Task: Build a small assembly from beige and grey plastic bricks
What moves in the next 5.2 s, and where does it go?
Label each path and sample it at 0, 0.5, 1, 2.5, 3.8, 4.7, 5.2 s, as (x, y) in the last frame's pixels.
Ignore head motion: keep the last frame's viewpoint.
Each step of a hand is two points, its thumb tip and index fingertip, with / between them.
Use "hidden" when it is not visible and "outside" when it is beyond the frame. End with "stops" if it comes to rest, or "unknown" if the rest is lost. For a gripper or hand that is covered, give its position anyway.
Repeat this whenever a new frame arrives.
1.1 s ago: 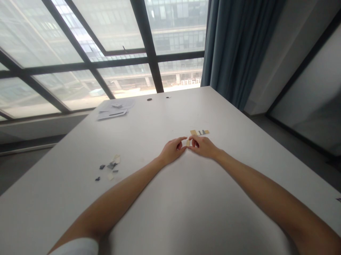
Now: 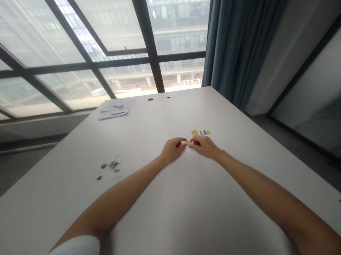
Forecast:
small beige brick: (189, 143) (189, 143) (189, 144) (197, 141) stops
left hand: (185, 145)/(187, 142) (185, 143)/(187, 140) (186, 143)/(186, 142) (193, 139)/(193, 140) stops
right hand: (190, 146)/(190, 143) (190, 146)/(191, 145) (191, 145)/(190, 146) (198, 142)/(200, 144) (198, 141)/(199, 143) (198, 142)/(199, 144) (205, 138)/(201, 139)

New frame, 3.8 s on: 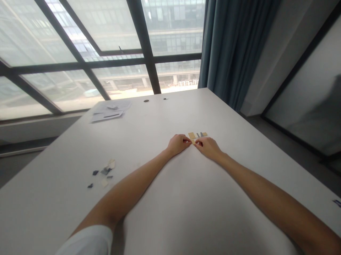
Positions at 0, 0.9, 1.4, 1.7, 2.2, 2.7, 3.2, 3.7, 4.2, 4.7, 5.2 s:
right hand: (195, 144)/(196, 145) (195, 144)/(196, 146) (202, 141)/(198, 142) stops

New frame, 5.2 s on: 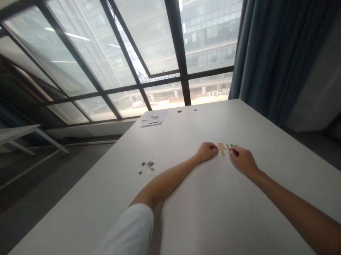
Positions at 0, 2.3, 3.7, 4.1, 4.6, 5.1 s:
narrow grey brick: (150, 164) hidden (217, 153) stops
left hand: (218, 150)/(218, 151) (165, 162)/(163, 160) (216, 155)/(215, 154) (214, 153)/(213, 152) stops
right hand: (232, 151)/(229, 152) (215, 170)/(214, 171) (220, 156)/(218, 155) (221, 156)/(219, 155) (220, 157)/(218, 157) (219, 158)/(216, 152)

